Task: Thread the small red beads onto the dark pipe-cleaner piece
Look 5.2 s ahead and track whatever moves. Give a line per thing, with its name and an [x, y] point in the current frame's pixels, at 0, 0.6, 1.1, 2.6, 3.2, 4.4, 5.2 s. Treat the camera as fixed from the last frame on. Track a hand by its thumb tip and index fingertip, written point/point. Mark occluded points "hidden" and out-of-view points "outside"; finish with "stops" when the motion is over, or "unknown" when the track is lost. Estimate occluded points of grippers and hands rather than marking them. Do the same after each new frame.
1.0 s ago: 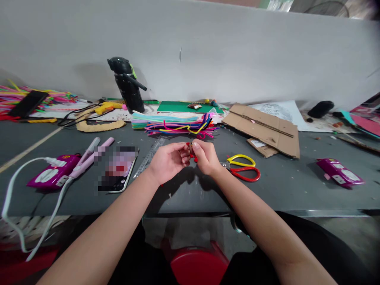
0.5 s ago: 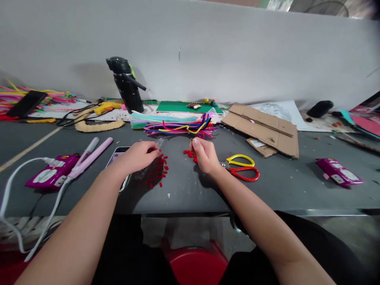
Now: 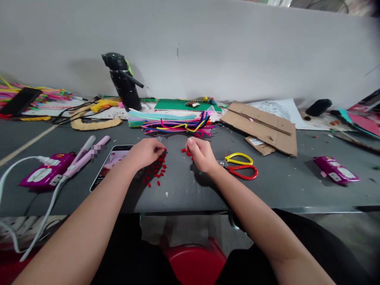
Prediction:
small red pipe-cleaner piece: hidden [161, 149] [186, 149] [185, 141] [184, 143] [187, 139] [188, 140]
left hand: [163, 151]/[165, 153] [160, 149]/[160, 150] [184, 152]/[184, 153] [185, 141]/[184, 146] [182, 146]/[182, 149] [188, 140]/[187, 143] [190, 140]/[188, 143]
right hand: [189, 140]/[191, 154] [188, 140]/[190, 154] [195, 134]/[193, 149] [188, 140]/[189, 144] [187, 141]/[187, 145] [193, 135]/[193, 151] [194, 133]/[193, 150]

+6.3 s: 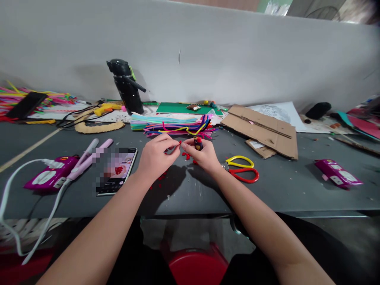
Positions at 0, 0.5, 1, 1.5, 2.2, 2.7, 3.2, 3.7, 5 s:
black lighter with red button: [198, 145] [200, 144] [203, 142] [200, 150] [194, 151] stops
left hand: [178, 146]/[181, 147] [182, 148]/[183, 148] [187, 144]/[186, 145] [183, 144]/[184, 145] [180, 149]/[184, 149] [180, 149]/[186, 150] [181, 148]/[187, 149] [184, 147]/[187, 148] [187, 146]/[187, 147]
right hand: [183, 145]/[183, 147] [184, 144]/[184, 145] [187, 141]/[186, 142] [194, 137]/[191, 147] [191, 142]/[190, 157] [191, 142]/[189, 157] [192, 140]/[189, 156] [191, 142]/[189, 155] [193, 143]/[190, 156]

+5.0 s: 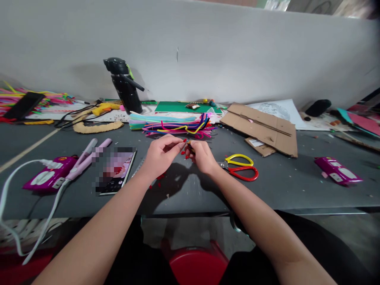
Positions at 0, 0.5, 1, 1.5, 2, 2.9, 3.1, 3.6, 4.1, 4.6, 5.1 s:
left hand: [185, 145]/[185, 146] [184, 146]/[185, 147] [181, 146]/[184, 147] [178, 149]/[184, 148] unknown
right hand: [191, 141]/[188, 155] [190, 138]/[188, 154] [191, 142]/[189, 156] [189, 139]/[187, 156] [191, 141]/[188, 156] [197, 133]/[190, 153] [197, 136]/[191, 155] [191, 139]/[192, 155] stops

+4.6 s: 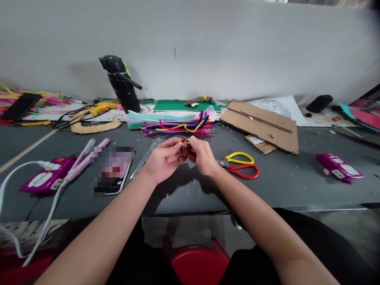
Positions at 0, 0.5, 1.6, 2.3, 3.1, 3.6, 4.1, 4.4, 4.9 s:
black lighter with red button: [191, 148] [191, 148] [193, 143] [191, 144] [223, 144] [219, 147] [216, 154] [216, 154] [213, 156]
small red pipe-cleaner piece: hidden hidden hidden [167, 159] hidden hidden hidden [185, 153] [198, 157]
left hand: [182, 146]/[183, 145] [182, 146]/[183, 144] [166, 158]/[166, 161] [164, 159]/[167, 160] [177, 149]/[174, 154] [185, 154]/[187, 153] [186, 156]/[185, 157] [183, 153]/[182, 156] [200, 156]/[197, 159]
right hand: [190, 137]/[190, 155] [191, 138]/[190, 155] [196, 131]/[187, 150] [194, 133]/[186, 151] [215, 140]/[213, 146] [215, 149]/[213, 150] [212, 156]/[210, 158] [212, 156]/[211, 158] [200, 161]/[200, 159]

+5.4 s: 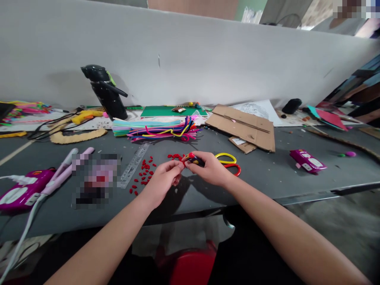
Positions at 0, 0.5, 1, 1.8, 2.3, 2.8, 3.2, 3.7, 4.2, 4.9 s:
black lighter with red button: [197, 161] [199, 158] [197, 158] [195, 168] [195, 167] [195, 166] [195, 171] stops
right hand: [187, 164]/[185, 165] [188, 162]/[189, 164] [190, 157]/[192, 167] [194, 159]/[197, 173] [193, 156]/[197, 173] [195, 157]/[197, 174] [195, 160]/[196, 176] stops

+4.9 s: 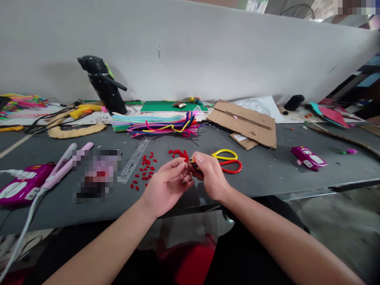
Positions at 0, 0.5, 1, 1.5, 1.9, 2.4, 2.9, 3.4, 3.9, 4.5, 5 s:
left hand: [185, 165]/[186, 168] [186, 164]/[187, 167] [183, 163]/[183, 165] [174, 166]/[182, 163] [174, 166]/[182, 163] [173, 165]/[180, 162] [174, 166]/[182, 161] stops

